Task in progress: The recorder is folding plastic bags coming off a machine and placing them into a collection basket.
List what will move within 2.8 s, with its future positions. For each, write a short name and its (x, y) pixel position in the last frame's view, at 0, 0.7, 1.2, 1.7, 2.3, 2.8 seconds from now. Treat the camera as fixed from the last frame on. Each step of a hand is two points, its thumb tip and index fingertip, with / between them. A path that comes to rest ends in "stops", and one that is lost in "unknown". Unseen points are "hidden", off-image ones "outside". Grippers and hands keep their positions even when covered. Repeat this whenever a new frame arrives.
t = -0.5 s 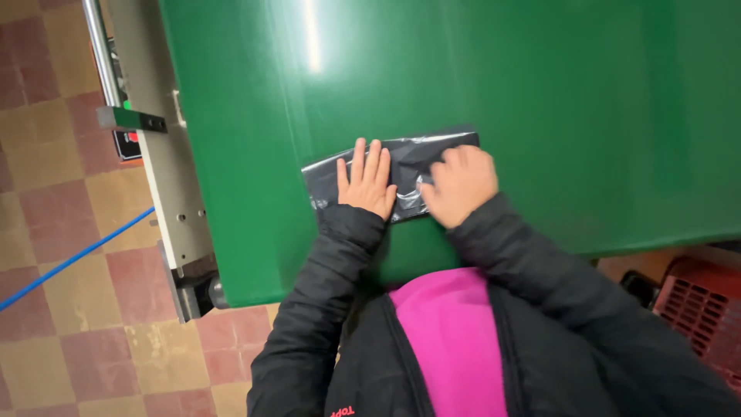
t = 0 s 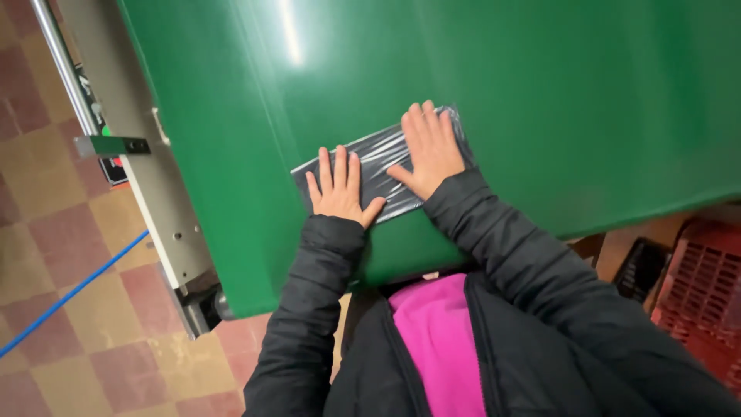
folded black plastic bag: (384, 166) (404, 171) (418, 166) (423, 166) (612, 300) outside
left hand: (381, 196)/(354, 152) (371, 238)/(368, 231) (389, 151)/(373, 152) (407, 143)/(389, 125) (642, 285)/(669, 285) outside
right hand: (387, 170)/(404, 114) (386, 252)/(373, 235) (451, 173)/(436, 172) (454, 149)/(478, 140) (611, 284)/(629, 259) outside

